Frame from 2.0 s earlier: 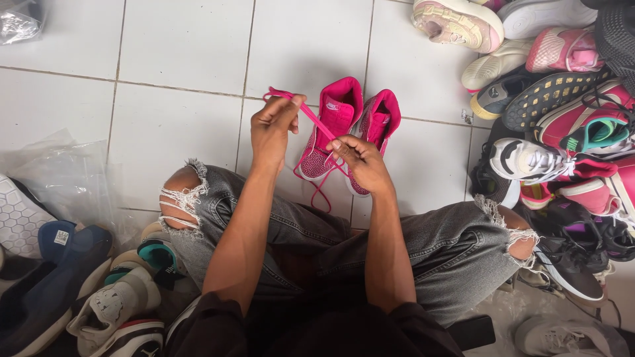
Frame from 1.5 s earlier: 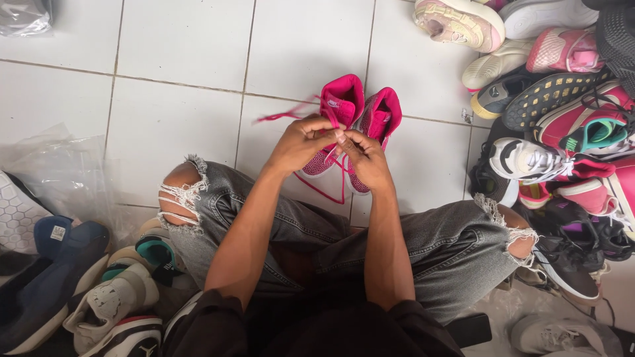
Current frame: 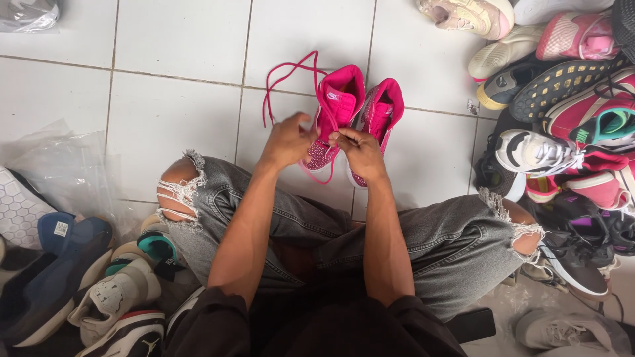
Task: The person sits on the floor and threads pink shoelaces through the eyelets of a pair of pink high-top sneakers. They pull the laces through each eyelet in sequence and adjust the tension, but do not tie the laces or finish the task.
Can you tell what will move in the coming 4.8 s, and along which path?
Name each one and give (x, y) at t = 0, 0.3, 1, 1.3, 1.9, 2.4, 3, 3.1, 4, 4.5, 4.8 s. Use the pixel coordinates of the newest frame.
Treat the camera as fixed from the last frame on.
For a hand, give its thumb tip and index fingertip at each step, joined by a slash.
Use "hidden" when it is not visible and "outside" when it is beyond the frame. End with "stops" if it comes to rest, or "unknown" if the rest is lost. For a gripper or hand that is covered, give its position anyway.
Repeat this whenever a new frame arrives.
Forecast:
pink shoelace: (319, 99) (319, 98) (322, 101) (324, 104) (317, 115) (310, 112) (310, 103) (310, 102) (301, 109) (329, 116) (335, 113)
left hand: (319, 134)/(312, 122) (315, 119)/(312, 108) (342, 134)/(344, 130) (339, 130)/(342, 127) (312, 102)/(318, 99) (300, 92)/(305, 94) (295, 108)/(290, 94) (298, 116)/(298, 111) (317, 142)/(318, 141) (324, 118)/(330, 104) (337, 124)/(335, 101)
right hand: (332, 134)/(328, 133) (335, 131)/(334, 127) (333, 150)/(331, 142) (334, 153)/(331, 143) (336, 151)/(337, 144) (343, 153)/(343, 152) (340, 155)/(343, 152) (339, 155)/(342, 152) (342, 158)/(345, 157) (328, 134)/(330, 124) (329, 134)/(333, 128)

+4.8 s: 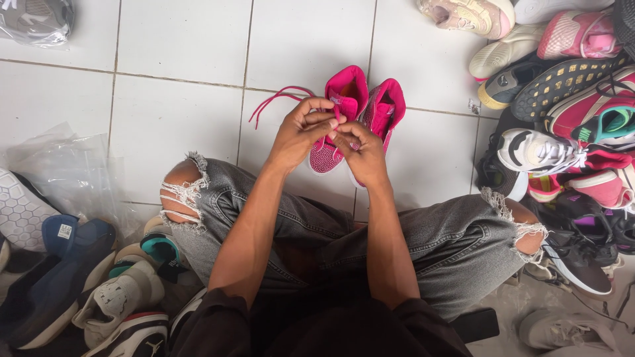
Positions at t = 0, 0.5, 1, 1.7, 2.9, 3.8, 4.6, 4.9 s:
pink shoelace: (335, 115) (343, 118) (328, 110) (357, 115) (343, 150) (340, 154) (342, 162) (342, 160)
left hand: (337, 125)/(335, 103) (349, 151)/(344, 136) (325, 107)/(336, 99) (352, 153)/(362, 149) (345, 132)/(352, 130) (342, 126)/(345, 113) (344, 133)/(347, 123) (339, 123)/(340, 114)
right hand: (329, 135)/(333, 129) (355, 120)/(357, 105) (337, 144)/(331, 131) (359, 123)/(361, 107) (359, 121)/(353, 117) (335, 131)/(335, 126) (333, 142)/(331, 141) (338, 133)/(331, 143)

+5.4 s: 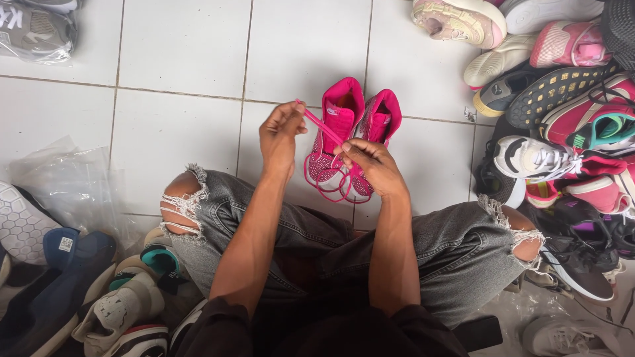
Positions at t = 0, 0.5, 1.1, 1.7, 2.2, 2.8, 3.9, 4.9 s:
pink shoelace: (335, 145) (341, 163) (338, 139) (341, 160) (328, 126) (321, 142) (328, 129) (333, 135)
left hand: (302, 109)/(303, 105) (339, 145)/(352, 138) (300, 114)/(306, 106) (332, 133)/(342, 126) (291, 111)/(292, 95) (314, 160)/(311, 156) (316, 120)/(318, 118) (329, 132)/(333, 131)
right hand: (343, 145)/(338, 156) (347, 145)/(343, 155) (350, 141)/(341, 151) (347, 141)/(340, 151) (348, 142)/(340, 149) (342, 139)/(334, 141) (339, 143)/(331, 149) (338, 144)/(331, 150)

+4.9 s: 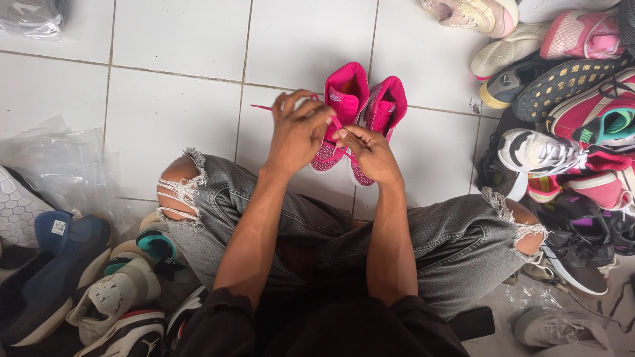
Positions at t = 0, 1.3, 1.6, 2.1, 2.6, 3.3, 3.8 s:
pink shoelace: (335, 122) (325, 117) (321, 114) (292, 109) (294, 108) (297, 108) (286, 108)
left hand: (331, 119)/(335, 117) (314, 108)/(323, 102) (308, 105)/(316, 97) (326, 148)/(323, 138) (316, 140)/(318, 136) (323, 145)/(329, 140) (322, 142)/(323, 144)
right hand: (340, 131)/(333, 137) (324, 131)/(319, 126) (323, 133)/(320, 128) (329, 129)/(325, 124) (330, 127)/(326, 120) (341, 127)/(338, 120) (546, 260)/(545, 277)

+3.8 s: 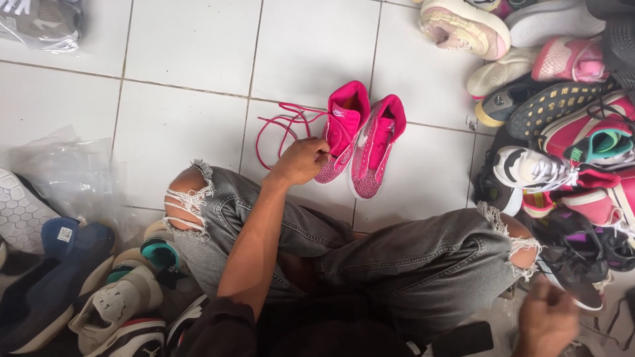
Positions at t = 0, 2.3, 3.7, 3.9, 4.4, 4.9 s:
right hand: (543, 274)/(542, 291) (506, 347)/outside unknown

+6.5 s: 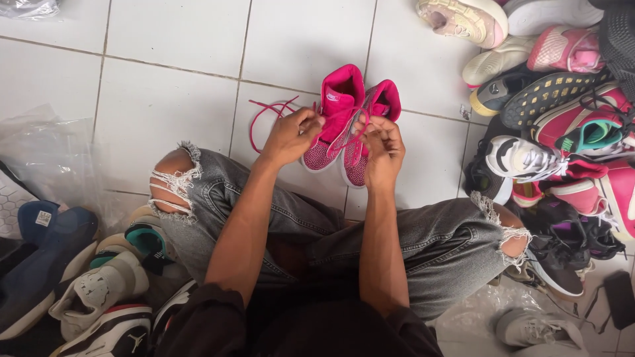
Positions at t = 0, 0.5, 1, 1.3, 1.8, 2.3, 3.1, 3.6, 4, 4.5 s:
pink shoelace: (322, 134) (316, 139) (349, 145) (342, 142) (326, 141) (327, 144) (325, 138) stops
left hand: (320, 126)/(319, 119) (281, 91)/(288, 79) (319, 119)/(322, 119) (314, 123)/(326, 122) (295, 122)/(294, 106) (330, 118)/(334, 126) (324, 128)/(314, 123) (322, 128)/(318, 127) (322, 132)/(319, 130) (314, 143)/(316, 139)
right hand: (369, 128)/(372, 118) (387, 129)/(395, 114) (470, 145)/(483, 146) (418, 131)/(447, 121) (338, 148)/(340, 143) (333, 152)/(333, 147) (337, 135)/(334, 131) (331, 143)/(329, 138) (329, 145)/(330, 142) (323, 144)/(326, 140)

